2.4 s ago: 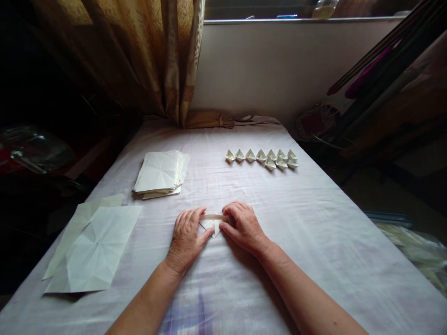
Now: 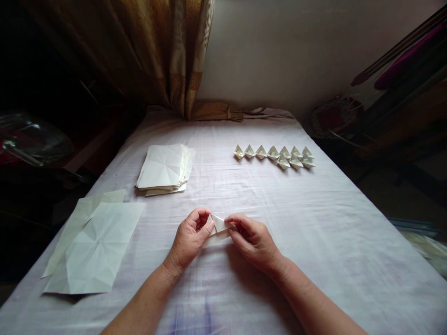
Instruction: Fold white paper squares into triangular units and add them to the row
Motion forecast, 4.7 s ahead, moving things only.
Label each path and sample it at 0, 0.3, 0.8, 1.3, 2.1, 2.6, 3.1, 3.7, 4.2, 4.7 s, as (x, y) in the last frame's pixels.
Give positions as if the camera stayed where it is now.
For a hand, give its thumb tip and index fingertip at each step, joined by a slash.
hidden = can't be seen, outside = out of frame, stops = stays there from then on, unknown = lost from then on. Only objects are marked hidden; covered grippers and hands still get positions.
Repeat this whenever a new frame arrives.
left hand: (215, 222)/(211, 217) (213, 219)/(209, 213) (214, 220)/(212, 211) (217, 228)/(219, 223) (212, 233)/(220, 220) (217, 231)/(219, 218) (218, 231)/(220, 221) (213, 231)/(221, 222) (217, 232)/(222, 226) (216, 230)/(213, 233)
right hand: (233, 231)/(226, 226) (229, 237)/(223, 226) (228, 235)/(223, 224) (230, 226)/(228, 232) (231, 228)/(230, 221) (234, 224)/(230, 225) (235, 217)/(235, 228) (231, 222)/(232, 231) (230, 230)/(229, 232) (229, 227)/(234, 235)

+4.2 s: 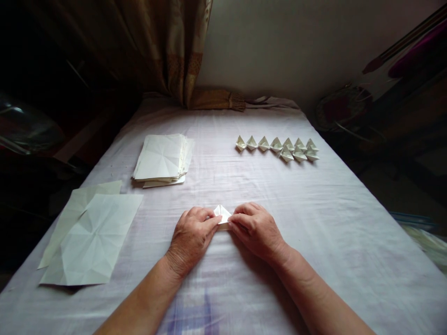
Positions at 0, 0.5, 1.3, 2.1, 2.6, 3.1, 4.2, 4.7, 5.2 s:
small folded white paper: (222, 217) (221, 221) (221, 221) (221, 221) (221, 221) (228, 224) (235, 210) (231, 217) (219, 229)
left hand: (217, 224)/(223, 219) (216, 222)/(214, 225) (213, 218)/(211, 219) (212, 220)/(212, 221) (205, 219)/(204, 221) (222, 221)/(225, 212) (239, 209)/(226, 207) (220, 215)/(222, 215) (209, 237)/(213, 238)
right hand: (231, 222)/(230, 224) (230, 219)/(235, 228) (232, 220)/(233, 220) (228, 221)/(233, 224) (235, 220)/(241, 225) (235, 220)/(240, 224) (234, 224)/(229, 216) (243, 216)/(237, 217) (228, 232)/(227, 236)

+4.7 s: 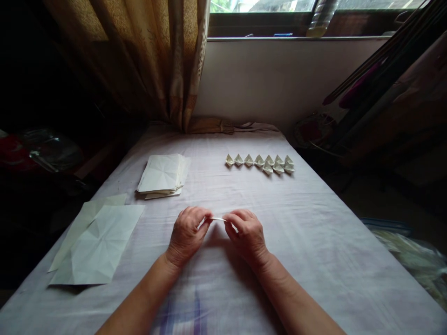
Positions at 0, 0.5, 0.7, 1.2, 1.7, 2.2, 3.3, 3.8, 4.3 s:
small folded white paper: (218, 220) (209, 232) (208, 235) (210, 232) stops
left hand: (209, 218)/(211, 218) (199, 238)/(203, 239) (199, 243)/(202, 243) (197, 238)/(197, 241) (198, 233)/(195, 240) (198, 233)/(196, 239) (206, 235)/(201, 235) stops
right hand: (228, 219)/(223, 221) (217, 234)/(216, 238) (219, 239)/(215, 241) (224, 234)/(224, 238) (224, 230)/(227, 238) (224, 230)/(227, 237) (213, 233)/(221, 233) (227, 232)/(229, 235) (226, 232)/(230, 235)

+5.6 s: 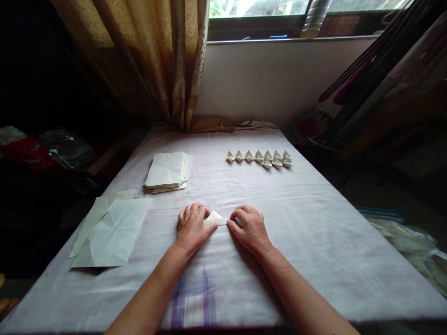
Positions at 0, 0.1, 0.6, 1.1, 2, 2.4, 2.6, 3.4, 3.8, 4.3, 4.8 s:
small folded white paper: (216, 220) (216, 219) (219, 222) (215, 215) (216, 215) (217, 217) (218, 215) (220, 213) stops
left hand: (214, 224)/(209, 217) (214, 224)/(210, 217) (216, 223)/(214, 225) (214, 216)/(215, 215) (218, 218)/(217, 221) (219, 219)/(218, 222) (218, 218)/(215, 215) (208, 209)/(207, 207) (207, 208)/(203, 206) (208, 212)/(208, 209) (209, 212)/(210, 215)

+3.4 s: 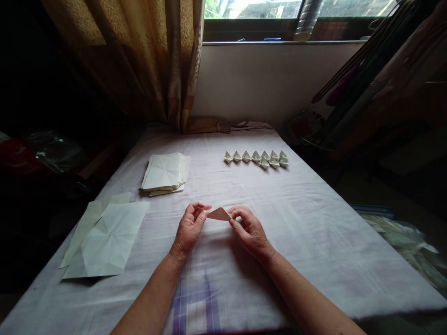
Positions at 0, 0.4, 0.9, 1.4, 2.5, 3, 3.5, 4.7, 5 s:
small folded white paper: (219, 215) (220, 214) (220, 213) (221, 214) (220, 232) (220, 233) (220, 236) (222, 235) (221, 232)
left hand: (208, 210)/(206, 209) (206, 210)/(202, 208) (208, 214)/(208, 210) (209, 214)/(210, 217) (209, 233)/(208, 237) (206, 232)/(204, 229) (209, 232)/(208, 235) (208, 236)/(216, 237) (208, 234)/(212, 235)
right hand: (232, 219)/(232, 222) (233, 219)/(233, 222) (233, 218)/(233, 220) (234, 216)/(233, 218) (228, 229)/(232, 234) (231, 228)/(232, 222) (230, 228)/(232, 230) (233, 232)/(231, 235) (231, 234)/(229, 233)

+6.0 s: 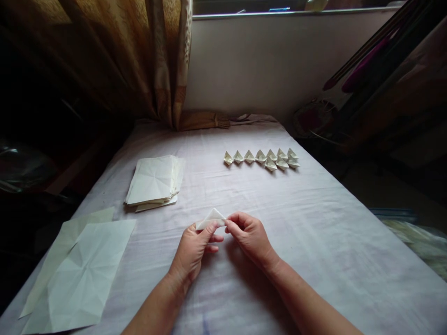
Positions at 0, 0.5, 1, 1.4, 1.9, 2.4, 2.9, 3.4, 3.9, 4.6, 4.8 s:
small folded white paper: (213, 219) (211, 222) (212, 224) (211, 225) (216, 222) (219, 220) (222, 219) (219, 224) (221, 233) (219, 226) (218, 223)
left hand: (221, 222)/(218, 222) (215, 223)/(215, 234) (217, 225)/(215, 235) (218, 227)/(216, 235) (216, 224)/(218, 229) (208, 221)/(208, 220) (209, 230)/(213, 221) (206, 227)/(208, 231) (209, 231)/(211, 228) (209, 225)/(208, 226) (207, 225)/(208, 226)
right hand: (224, 221)/(225, 228) (227, 216)/(225, 231) (225, 225)/(227, 235) (226, 230)/(223, 233) (231, 226)/(231, 241) (231, 223)/(235, 241) (233, 218)/(235, 236) (230, 224)/(228, 223) (233, 225)/(229, 226) (233, 222)/(229, 221) (231, 223)/(228, 221)

